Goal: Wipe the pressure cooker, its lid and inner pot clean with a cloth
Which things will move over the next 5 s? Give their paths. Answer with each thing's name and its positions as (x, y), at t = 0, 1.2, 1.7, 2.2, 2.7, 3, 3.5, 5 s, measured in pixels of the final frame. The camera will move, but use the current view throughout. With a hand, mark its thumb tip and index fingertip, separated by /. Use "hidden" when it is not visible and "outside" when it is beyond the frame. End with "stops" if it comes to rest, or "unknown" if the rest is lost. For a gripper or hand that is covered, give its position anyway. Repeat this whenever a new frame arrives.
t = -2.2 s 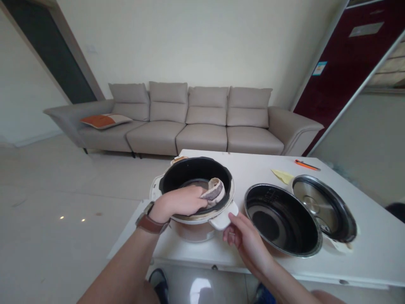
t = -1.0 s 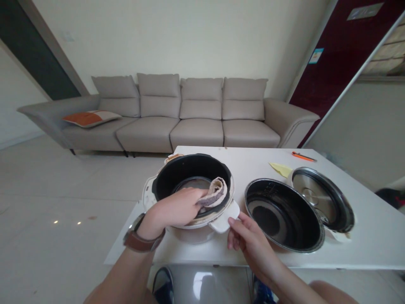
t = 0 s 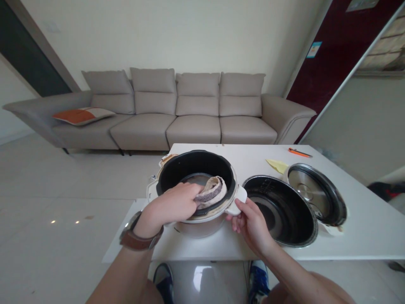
beige patterned cloth: (211, 193) (209, 191) (217, 187) (201, 154) (203, 177) (209, 172) hidden (214, 189)
left hand: (196, 204)/(205, 205) (191, 200)/(197, 202) (203, 201)/(207, 202) (184, 163)/(192, 156) (196, 179)/(200, 177) (212, 168)/(214, 165) unknown
right hand: (234, 198)/(232, 203) (240, 190)/(235, 203) (239, 174)/(239, 192) (239, 178)/(238, 187) (243, 184)/(243, 191) (245, 190)/(242, 194) (248, 197)/(244, 199) (247, 196)/(248, 204)

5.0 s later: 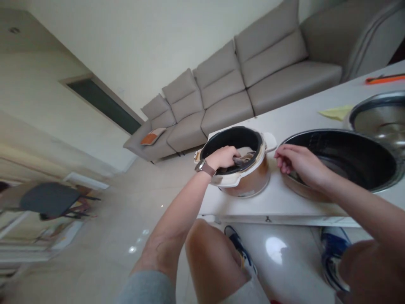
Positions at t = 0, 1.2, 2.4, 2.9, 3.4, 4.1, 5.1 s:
beige patterned cloth: (244, 156) (240, 147) (237, 160) (235, 137) (219, 154) (216, 151) (239, 140)
left hand: (233, 165)/(238, 168) (232, 154)/(238, 152) (227, 162)/(234, 163) (232, 134)/(235, 140) (216, 155)/(218, 158) (215, 157)/(218, 159) (230, 145)/(236, 141)
right hand: (276, 154)/(276, 159) (272, 154)/(275, 162) (273, 158)/(276, 167) (266, 160)/(270, 169) (265, 162)/(268, 172) (264, 165)/(268, 175) (262, 164)/(265, 171)

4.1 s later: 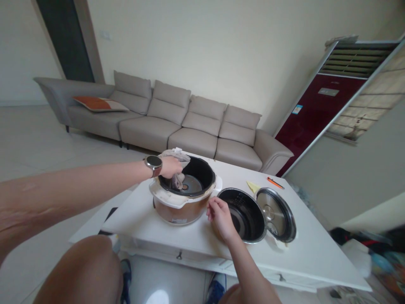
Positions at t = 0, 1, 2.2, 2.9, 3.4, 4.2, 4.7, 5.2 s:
beige patterned cloth: (178, 168) (200, 171) hidden (196, 185) (197, 183) (198, 182) (181, 160) (202, 178)
left hand: (173, 173)/(175, 176) (192, 171)/(198, 170) unknown
right hand: (209, 199)/(207, 208) (207, 198)/(207, 205) (206, 201)/(206, 211) (191, 202)/(192, 214) (193, 204)/(193, 214) (194, 207)/(195, 218) (197, 210)/(198, 221) (192, 214)/(192, 224)

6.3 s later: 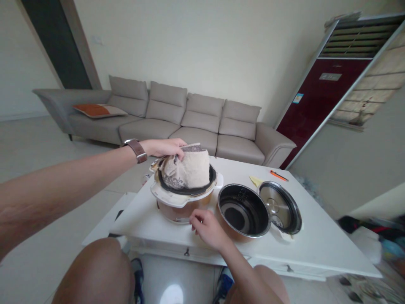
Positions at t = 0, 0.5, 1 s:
beige patterned cloth: (188, 169) (132, 127) (153, 158)
left hand: (180, 160)/(188, 160) (127, 120)/(129, 115) (148, 159)/(157, 155)

